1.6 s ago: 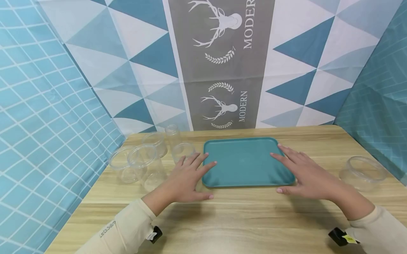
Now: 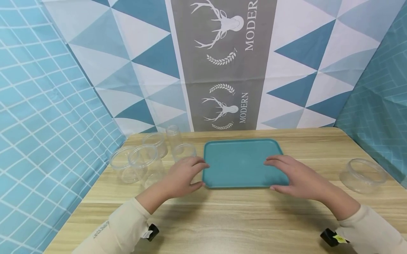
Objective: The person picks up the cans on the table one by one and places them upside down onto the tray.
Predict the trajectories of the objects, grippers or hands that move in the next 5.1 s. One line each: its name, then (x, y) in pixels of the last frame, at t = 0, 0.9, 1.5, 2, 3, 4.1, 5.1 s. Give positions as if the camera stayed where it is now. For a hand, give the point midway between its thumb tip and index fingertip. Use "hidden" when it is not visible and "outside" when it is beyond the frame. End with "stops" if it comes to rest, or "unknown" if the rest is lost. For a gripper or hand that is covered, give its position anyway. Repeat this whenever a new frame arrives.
left hand: (203, 176) (192, 176) (182, 176) (177, 169) (157, 160) (148, 158) (150, 158)
right hand: (265, 177) (252, 176) (245, 181) (239, 184) (228, 191) (216, 197) (211, 197)

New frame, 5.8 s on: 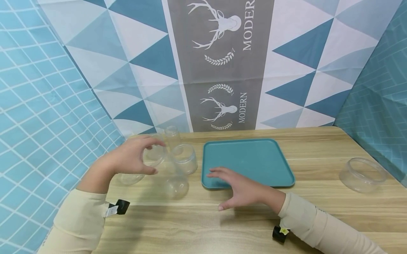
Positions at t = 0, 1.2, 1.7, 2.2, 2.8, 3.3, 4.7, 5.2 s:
tall clear plastic can: (165, 171) (181, 162) (195, 160) (205, 158) (221, 160) (226, 161) (245, 155) (261, 150)
left hand: (156, 159) (168, 154) (177, 151) (184, 150) (198, 156) (206, 157) (209, 159) (204, 160)
right hand: (209, 192) (215, 175) (221, 169) (225, 163) (235, 153) (237, 153) (262, 150) (280, 144)

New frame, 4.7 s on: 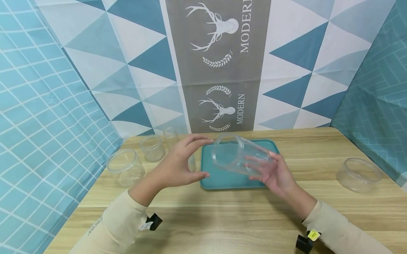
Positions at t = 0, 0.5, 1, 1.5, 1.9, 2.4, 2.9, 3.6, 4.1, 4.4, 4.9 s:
tall clear plastic can: (243, 156) (259, 150) (266, 144) (271, 139) (275, 135) (281, 130) (284, 130) (281, 131) (274, 137) (272, 137) (270, 137)
left hand: (207, 159) (202, 161) (200, 168) (199, 172) (199, 175) (200, 177) stops
right hand: (260, 150) (278, 145) (285, 138) (291, 131) (295, 125) (302, 120) (303, 113) (288, 113) (276, 119) (271, 121) (267, 121)

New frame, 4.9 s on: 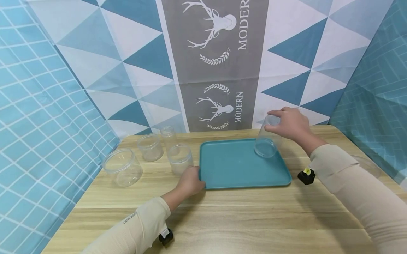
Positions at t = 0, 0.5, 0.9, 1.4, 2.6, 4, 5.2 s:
left hand: (197, 179) (197, 178) (197, 177) (197, 177) (197, 175) (196, 173) (182, 161)
right hand: (266, 119) (261, 119) (257, 119) (256, 119) (259, 134) (234, 169) (214, 174)

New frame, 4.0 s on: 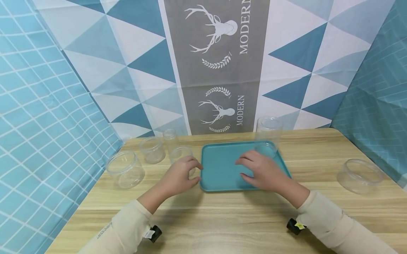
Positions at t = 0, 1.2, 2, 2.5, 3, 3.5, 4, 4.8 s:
short clear plastic can with white label: (182, 158) (182, 158) (182, 162) (183, 162) (185, 163) (190, 163) (197, 162) (214, 161)
left hand: (197, 175) (184, 163) (185, 159) (184, 160) (185, 159) (189, 158) (196, 157) (208, 160)
right hand: (235, 171) (215, 176) (204, 175) (203, 171) (203, 169) (205, 165) (212, 157) (220, 152)

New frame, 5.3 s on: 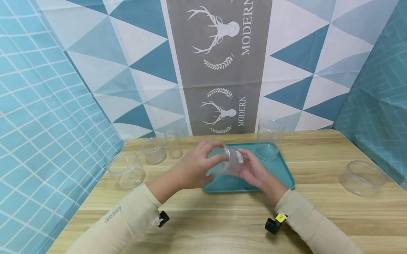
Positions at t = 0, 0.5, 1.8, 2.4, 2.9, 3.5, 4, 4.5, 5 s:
short clear plastic can with white label: (230, 161) (238, 162) (248, 161) (253, 159) (254, 155) (251, 149) (247, 146) (243, 143) (241, 142)
left hand: (218, 167) (225, 170) (220, 168) (212, 168) (207, 171) (202, 172) (200, 174) stops
right hand: (231, 150) (235, 150) (252, 148) (254, 144) (254, 139) (251, 133) (247, 131) (242, 130) (238, 129)

